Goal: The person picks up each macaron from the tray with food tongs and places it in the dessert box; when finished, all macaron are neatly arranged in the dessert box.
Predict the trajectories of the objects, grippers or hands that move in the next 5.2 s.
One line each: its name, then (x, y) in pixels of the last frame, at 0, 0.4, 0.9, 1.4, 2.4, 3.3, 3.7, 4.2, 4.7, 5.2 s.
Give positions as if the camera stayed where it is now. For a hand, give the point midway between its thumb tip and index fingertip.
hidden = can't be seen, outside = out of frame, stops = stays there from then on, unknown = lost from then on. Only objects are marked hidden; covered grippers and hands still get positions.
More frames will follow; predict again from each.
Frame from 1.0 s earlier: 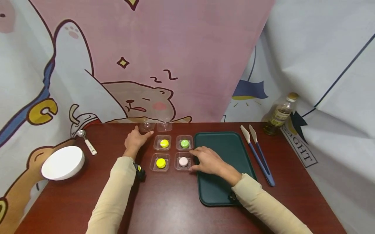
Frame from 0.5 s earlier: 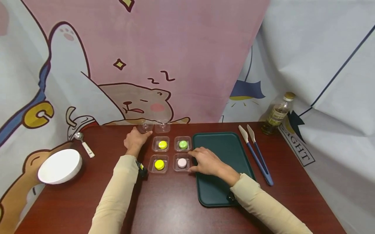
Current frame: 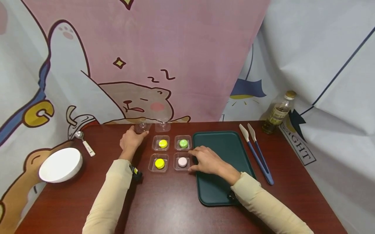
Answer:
clear plastic dessert box lid: (142, 126) (149, 127) (165, 143) (177, 149) (186, 142) (184, 143) (184, 147) (187, 151) (185, 157) (184, 159)
left hand: (144, 130) (148, 130) (168, 146) (176, 151) (185, 141) (188, 146) (186, 147) (188, 150) (184, 158) (184, 159)
right hand: (192, 162) (192, 161) (192, 161) (193, 159) (199, 139) (197, 140) (198, 149) (197, 153) (195, 158) (194, 159)

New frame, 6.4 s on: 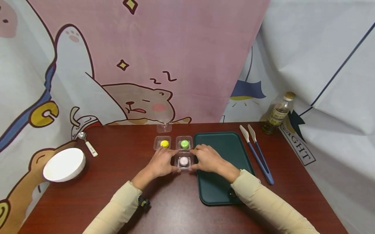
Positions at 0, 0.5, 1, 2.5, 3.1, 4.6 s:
left hand: (184, 161) (184, 161) (183, 163) (164, 152) (157, 160) (159, 161)
right hand: (194, 161) (194, 161) (193, 161) (187, 139) (180, 118) (176, 128)

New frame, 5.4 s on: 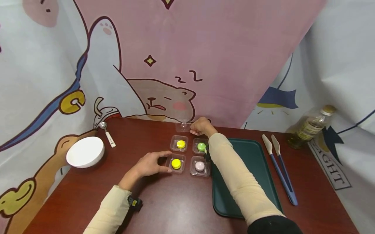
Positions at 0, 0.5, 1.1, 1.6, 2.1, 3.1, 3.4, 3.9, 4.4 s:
clear plastic dessert box lid: (183, 127) (185, 127) (187, 130) (186, 135) (184, 138) (181, 138) (180, 139) (180, 138) (181, 142)
left hand: (176, 162) (177, 162) (176, 162) (176, 161) (172, 152) (176, 134) (177, 135) (176, 135) (177, 139)
right hand: (195, 129) (198, 128) (200, 132) (199, 138) (197, 142) (195, 141) (194, 142) (192, 139) (192, 144)

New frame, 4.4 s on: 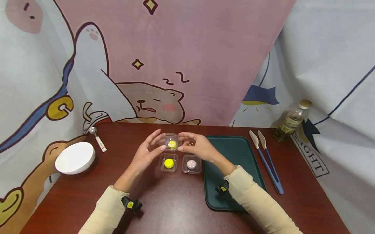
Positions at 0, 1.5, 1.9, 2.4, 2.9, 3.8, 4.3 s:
clear plastic dessert box lid: (171, 141) (168, 161) stops
left hand: (167, 138) (165, 162) (165, 162) stops
right hand: (182, 142) (177, 163) stops

